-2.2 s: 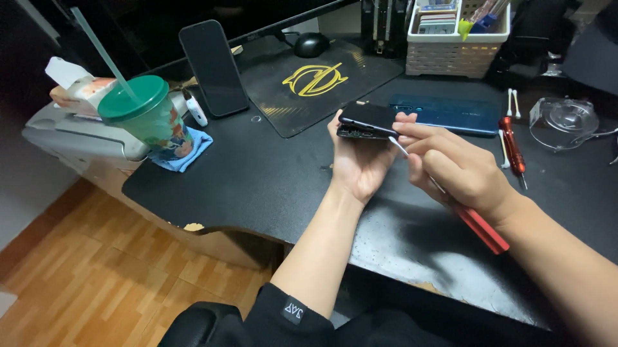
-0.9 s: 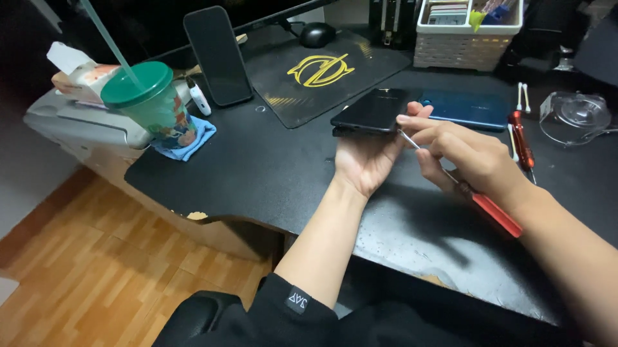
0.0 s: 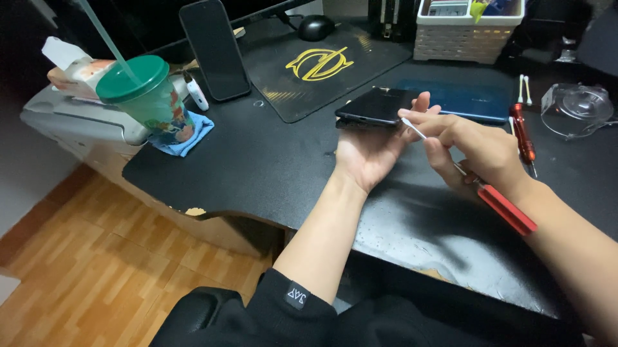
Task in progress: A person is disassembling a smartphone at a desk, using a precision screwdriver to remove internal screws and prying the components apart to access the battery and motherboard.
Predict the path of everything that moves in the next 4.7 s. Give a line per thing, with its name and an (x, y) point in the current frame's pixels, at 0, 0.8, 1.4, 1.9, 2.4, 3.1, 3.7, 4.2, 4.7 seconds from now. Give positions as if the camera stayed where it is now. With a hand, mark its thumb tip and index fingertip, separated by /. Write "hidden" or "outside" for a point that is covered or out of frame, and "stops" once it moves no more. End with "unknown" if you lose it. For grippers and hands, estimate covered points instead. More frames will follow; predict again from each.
black smartphone body: (370, 123) (368, 123) (369, 123) (371, 121) (372, 118) (371, 107) (379, 121) stops
long red-handled screwdriver: (476, 183) (471, 187) (474, 189) (468, 181) (469, 180) (481, 161) (508, 154) (497, 158) (479, 160)
left hand: (361, 95)/(404, 91) (361, 96)/(397, 84) (364, 95)/(393, 86) (369, 94)/(391, 91) (370, 93)/(395, 86) (356, 95)/(398, 84) (359, 96)/(422, 81) (360, 96)/(407, 82) (357, 94)/(398, 84)
right hand: (432, 141)/(438, 158) (427, 142)/(416, 148) (426, 143)/(415, 151) (427, 134)/(419, 144) (424, 135)/(428, 151) (431, 114)/(433, 130) (449, 118)/(462, 140) (444, 117)/(446, 136) (435, 115)/(435, 132)

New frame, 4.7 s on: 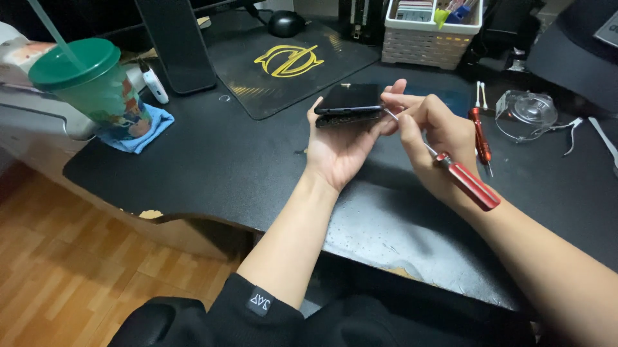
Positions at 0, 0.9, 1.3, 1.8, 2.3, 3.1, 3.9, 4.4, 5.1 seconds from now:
black smartphone body: (349, 119) (366, 131) (365, 132) (360, 128) (360, 129) (360, 131) (363, 123) (359, 125) (357, 115)
black phone back cover: (350, 98) (377, 103) (380, 105) (371, 101) (373, 101) (371, 103) (380, 92) (357, 93) (422, 74)
long red-handled screwdriver: (445, 161) (464, 144) (470, 139) (497, 109) (441, 68) (421, 78) stops
left hand: (327, 93)/(367, 85) (350, 83)/(398, 88) (351, 85)/(405, 94) (345, 85)/(389, 100) (347, 86)/(387, 100) (351, 87)/(389, 98) (357, 81)/(380, 93) (345, 93)/(364, 99) (354, 97)/(358, 101)
right hand: (403, 116)/(403, 133) (431, 90)/(434, 109) (462, 79)/(438, 110) (500, 70)/(481, 75) (446, 76)/(446, 84) (413, 66)/(397, 70) (396, 105)/(392, 100) (396, 116)/(380, 95) (452, 86)/(443, 91)

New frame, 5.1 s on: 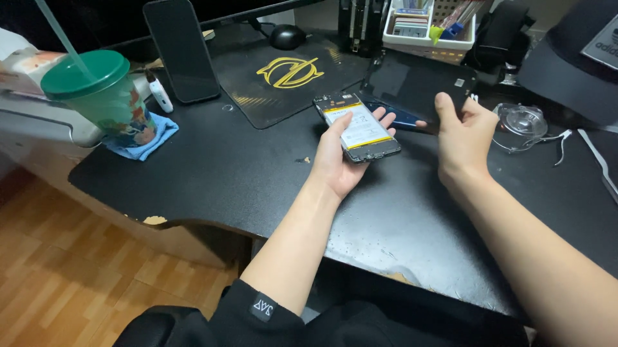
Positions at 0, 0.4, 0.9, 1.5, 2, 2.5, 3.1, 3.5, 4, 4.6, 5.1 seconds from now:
black smartphone body: (356, 126) (355, 124) (359, 125) (387, 144) (386, 156) (367, 141) (365, 141) (361, 140) (359, 139) (362, 145) (363, 144)
black phone back cover: (418, 89) (421, 91) (410, 121) (391, 124) stops
white battery with yellow edges: (357, 126) (356, 125) (360, 126) (387, 148) (386, 160) (368, 144) (367, 144) (363, 143) (361, 142) (364, 147) (365, 147)
blue smartphone: (406, 118) (406, 118) (406, 118) (406, 118) (406, 118) (406, 118) (406, 118) (406, 118) (406, 118) (409, 105) (406, 91)
left hand: (354, 109)/(357, 113) (350, 107)/(355, 105) (349, 101)/(362, 99) (403, 126)/(405, 128) (413, 129)/(405, 134) (369, 119)/(372, 118) (365, 120)/(370, 120) (372, 108)/(361, 120) (369, 107)/(360, 119) (378, 114)/(368, 125) (375, 110)/(367, 122)
right hand: (447, 99)/(438, 103) (445, 99)/(449, 96) (433, 126)/(455, 114) (418, 104)/(411, 111) (414, 119)/(409, 122) (464, 108)/(456, 115) (428, 119)/(423, 125) (414, 132)/(408, 137) (412, 135)/(410, 132) (427, 121)/(414, 112) (424, 99)/(417, 87)

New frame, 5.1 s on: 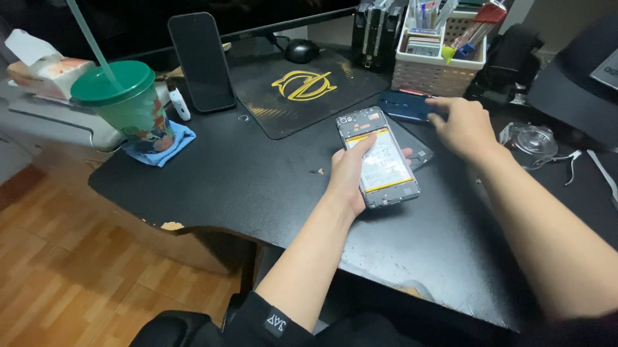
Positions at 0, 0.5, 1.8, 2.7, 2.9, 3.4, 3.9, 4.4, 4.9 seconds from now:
black smartphone body: (378, 157) (366, 151) (377, 150) (421, 179) (418, 181) (418, 173) (415, 171) (424, 171) (426, 170)
black phone back cover: (407, 143) (407, 140) (411, 142) (419, 136) stops
red metal precision screwdriver: (488, 175) (488, 175) (488, 175) (480, 146) (483, 141) (528, 135) (486, 133) (489, 131) (499, 134)
white battery with yellow edges: (380, 160) (368, 153) (379, 155) (421, 181) (421, 184) (420, 173) (418, 172) (425, 172) (428, 168)
left hand: (392, 126)/(381, 137) (374, 116)/(364, 129) (385, 131)/(379, 132) (431, 177)/(437, 167) (435, 180)/(436, 172) (438, 188)/(432, 169) (438, 188)/(431, 163) (446, 190)/(436, 164) (447, 186)/(440, 157)
right hand: (435, 116)/(428, 103) (419, 163)/(415, 147) (416, 136)/(410, 129) (479, 153)/(487, 153) (485, 151)/(486, 152) (541, 124)/(539, 129) (489, 120)/(492, 124) (489, 117)/(500, 116) (509, 122)/(515, 125)

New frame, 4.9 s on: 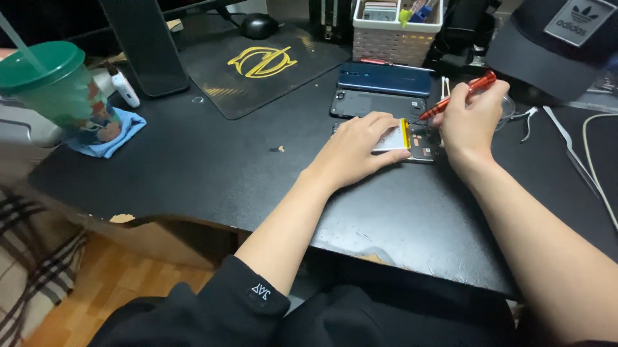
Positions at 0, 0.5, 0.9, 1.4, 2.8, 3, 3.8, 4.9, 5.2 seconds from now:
red metal precision screwdriver: (456, 97) (455, 98) (455, 97) (452, 98) hidden hidden hidden (457, 83) (450, 86)
white battery with yellow edges: (388, 138) (342, 115) (311, 100) (306, 106) (317, 105) (323, 103) (293, 110) (313, 105) (313, 105)
left hand: (407, 154)/(400, 126) (374, 111)/(384, 94) (312, 91)/(298, 82) (309, 96)/(287, 87) (323, 102)/(321, 88) (326, 104)/(328, 92) (339, 105)/(344, 94) (427, 159)/(405, 131) (426, 159)/(405, 130)

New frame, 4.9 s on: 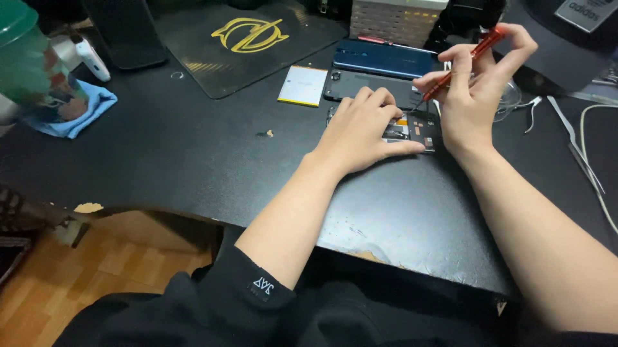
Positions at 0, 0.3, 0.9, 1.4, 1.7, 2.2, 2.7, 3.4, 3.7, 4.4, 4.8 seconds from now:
red metal precision screwdriver: (462, 67) (454, 70) (432, 67) (435, 66) (441, 65) (438, 67) (437, 64) (434, 67) (433, 65) (438, 63) (439, 64)
right hand: (461, 44)/(486, 38) (456, 46)/(478, 39) (416, 61)/(453, 27) (424, 63)/(453, 26) (435, 60)/(459, 25) (423, 62)/(465, 24) (428, 63)/(458, 22) (419, 63)/(456, 25) (420, 64)/(453, 21) (418, 63)/(461, 22) (425, 62)/(465, 21)

